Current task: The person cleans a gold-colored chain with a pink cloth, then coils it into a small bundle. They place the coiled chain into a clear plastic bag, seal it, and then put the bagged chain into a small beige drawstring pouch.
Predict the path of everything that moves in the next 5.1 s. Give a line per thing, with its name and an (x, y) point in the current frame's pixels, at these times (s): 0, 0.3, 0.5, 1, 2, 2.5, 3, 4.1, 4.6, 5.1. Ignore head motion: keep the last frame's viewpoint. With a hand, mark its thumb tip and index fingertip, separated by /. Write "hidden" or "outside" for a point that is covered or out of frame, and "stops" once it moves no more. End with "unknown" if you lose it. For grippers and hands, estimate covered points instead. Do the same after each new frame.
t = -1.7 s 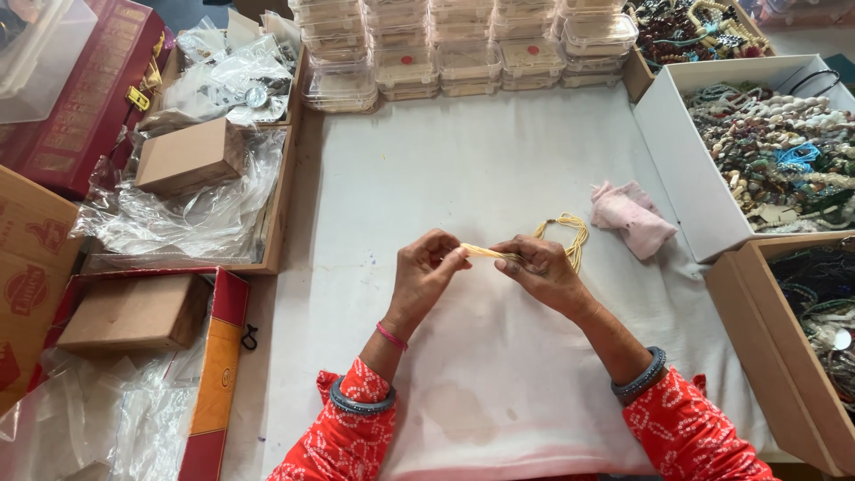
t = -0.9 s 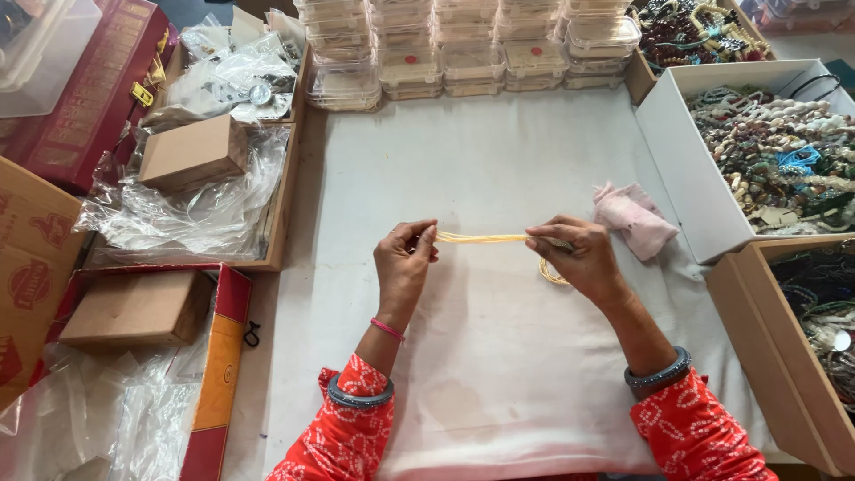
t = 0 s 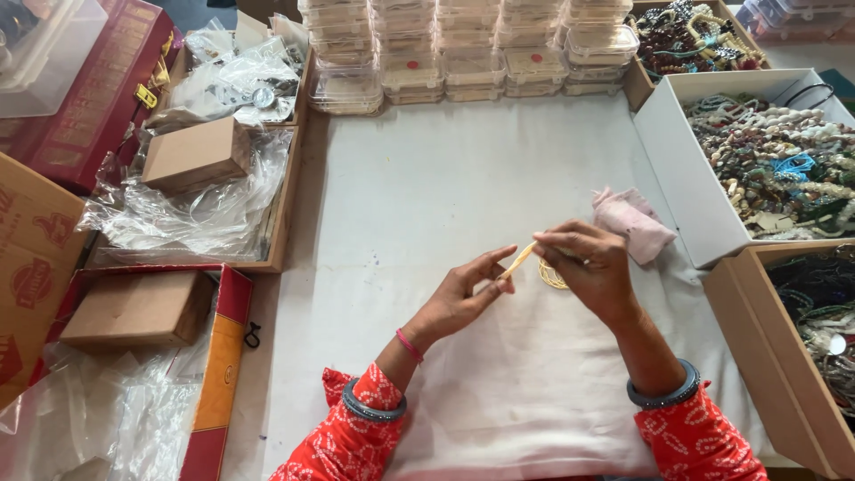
gold multi-strand chain: (540, 261) (551, 254) (551, 254) (553, 255) (549, 266) (499, 264) (555, 255) (547, 266) (554, 260) (557, 262)
left hand: (507, 284)/(517, 245) (497, 275)/(518, 259) (496, 272)/(517, 260) (500, 277)/(518, 282) (467, 240)/(474, 221) (491, 259)/(509, 245) (496, 271)/(508, 263) (520, 299)/(521, 249) (513, 300)/(529, 265) (502, 277)/(507, 264)
right hand: (538, 248)/(535, 233) (557, 227)/(558, 213) (560, 226)/(559, 213) (559, 224)/(560, 212) (487, 291)/(488, 280) (505, 269)/(503, 256) (574, 215)/(571, 204) (553, 251)/(546, 243) (585, 223)/(578, 216) (578, 219)/(579, 208)

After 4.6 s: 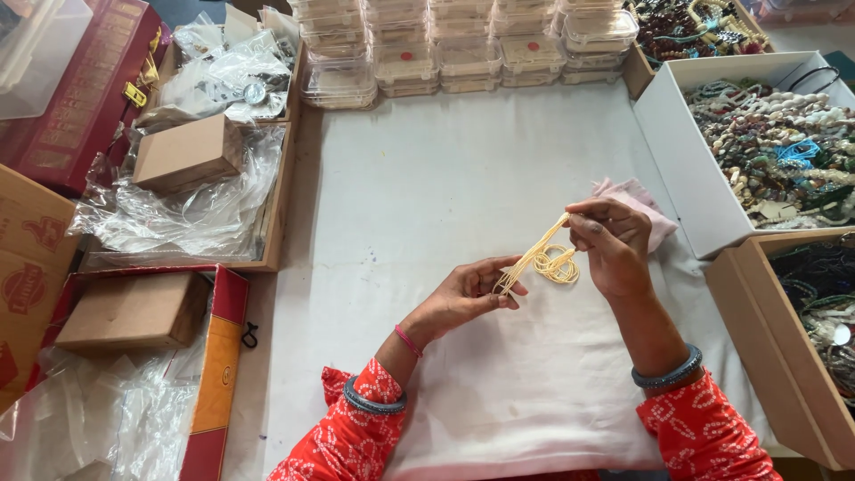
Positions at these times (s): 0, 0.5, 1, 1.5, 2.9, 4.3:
gold multi-strand chain: (549, 254) (552, 255) (560, 249) (567, 249) (482, 265) (466, 243)
left hand: (508, 296)/(523, 259) (497, 272)/(502, 259) (479, 258)/(493, 237) (483, 255)/(479, 266) (444, 238)/(445, 232) (457, 241)/(468, 220)
right hand: (580, 216)/(572, 209) (573, 212)/(574, 201) (498, 270)/(494, 232) (503, 262)/(496, 248) (491, 267)/(487, 259) (489, 274)/(491, 263)

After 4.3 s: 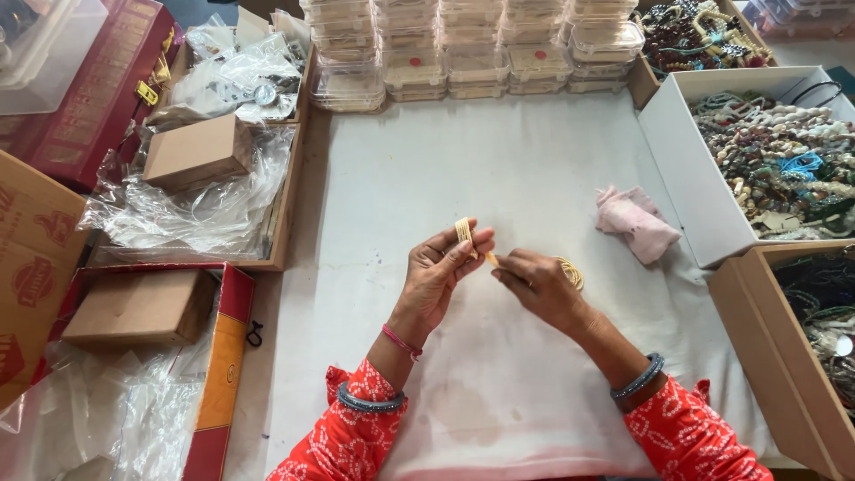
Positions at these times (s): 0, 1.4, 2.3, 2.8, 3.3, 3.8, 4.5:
gold multi-strand chain: (473, 243) (474, 232) (473, 235) (490, 249) (491, 260) (493, 265) (513, 258)
left hand: (464, 240)/(476, 220) (475, 251)/(487, 223) (464, 242)/(484, 222) (488, 266)/(491, 244) (492, 273)/(501, 262) (485, 276)/(497, 270) (476, 264)/(478, 243)
right hand: (495, 274)/(497, 263) (492, 281)/(485, 266) (499, 273)/(490, 259) (495, 272)/(496, 258) (494, 269)/(503, 238) (495, 273)/(485, 260) (514, 250)/(521, 243)

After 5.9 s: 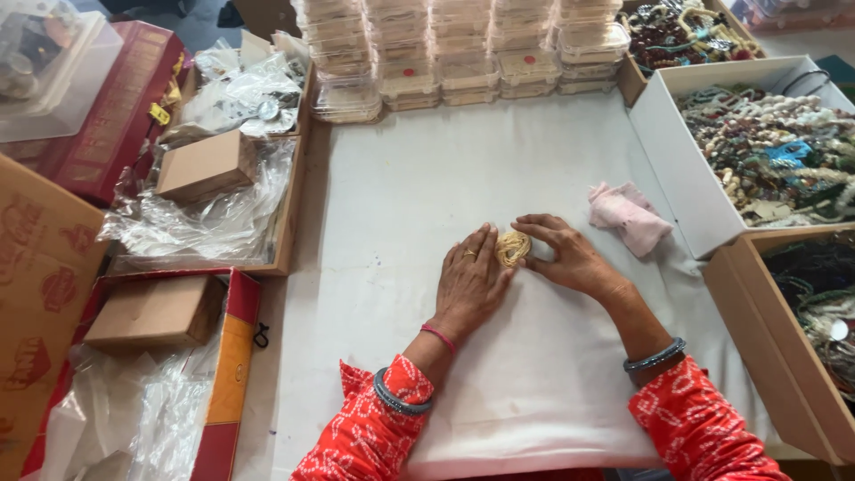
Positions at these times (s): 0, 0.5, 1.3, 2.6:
gold multi-strand chain: (513, 247) (500, 244) (496, 232) (496, 232)
left hand: (511, 269)/(492, 227) (491, 260)/(482, 234) (134, 415)/(107, 410) (345, 222)/(357, 220)
right hand: (521, 263)/(513, 226) (511, 256)/(501, 224) (527, 218)/(531, 205) (531, 223)/(530, 209)

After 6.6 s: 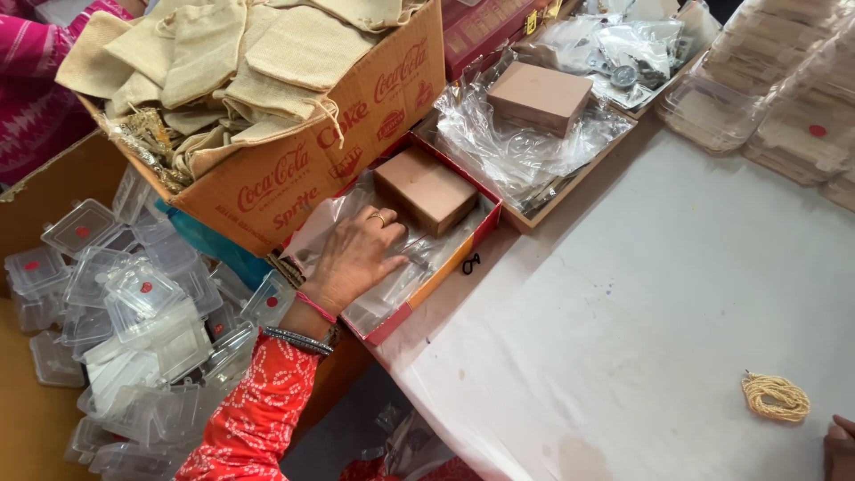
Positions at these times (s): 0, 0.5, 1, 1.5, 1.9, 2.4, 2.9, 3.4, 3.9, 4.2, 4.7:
small clear zip bag with red line: hidden hidden hidden hidden hidden hidden (402, 220) (718, 295) (738, 352) (717, 349) (714, 346)
left hand: (400, 259)/(399, 230) (395, 234)/(389, 233) (407, 249)/(396, 236) (401, 232)/(398, 230) (395, 235)/(400, 228) (399, 248)/(400, 227) (389, 212)/(387, 216) (690, 285)/(684, 284) (755, 414)/(772, 402) (724, 381)/(716, 374) (714, 379)/(708, 376)

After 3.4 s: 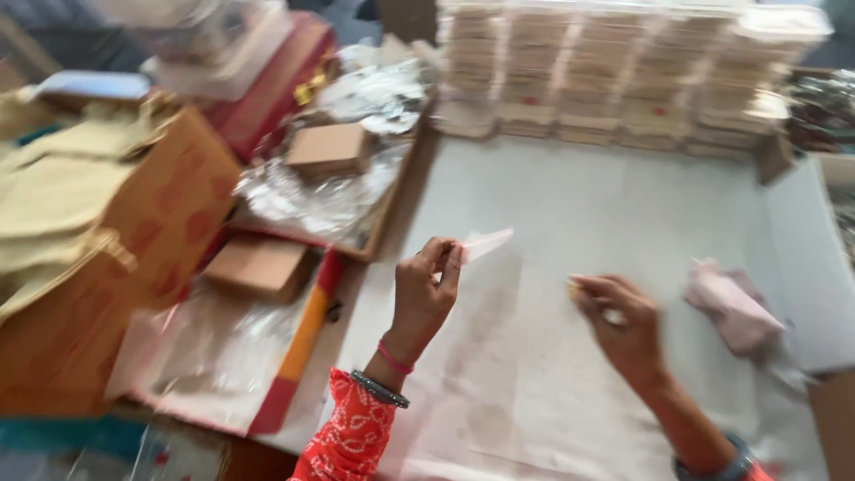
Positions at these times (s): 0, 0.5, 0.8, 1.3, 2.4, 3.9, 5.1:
gold multi-strand chain: (574, 287) (574, 287) (574, 287) (574, 287) (574, 287) (590, 289) (550, 317)
small clear zip bag with red line: (484, 246) (536, 275) (529, 280) (529, 279) (539, 304) (539, 308) (531, 314)
left hand: (462, 250)/(462, 250) (558, 312)/(560, 297) (538, 301)/(533, 299) (537, 303)/(534, 304) (546, 337)/(548, 264) (560, 343)/(543, 269) (554, 344)/(542, 269)
right hand: (579, 293)/(577, 279) (565, 297)/(552, 299) (555, 306)/(549, 306) (540, 316)/(536, 310) (550, 313)/(557, 307) (602, 295)/(595, 274) (550, 324)/(545, 298)

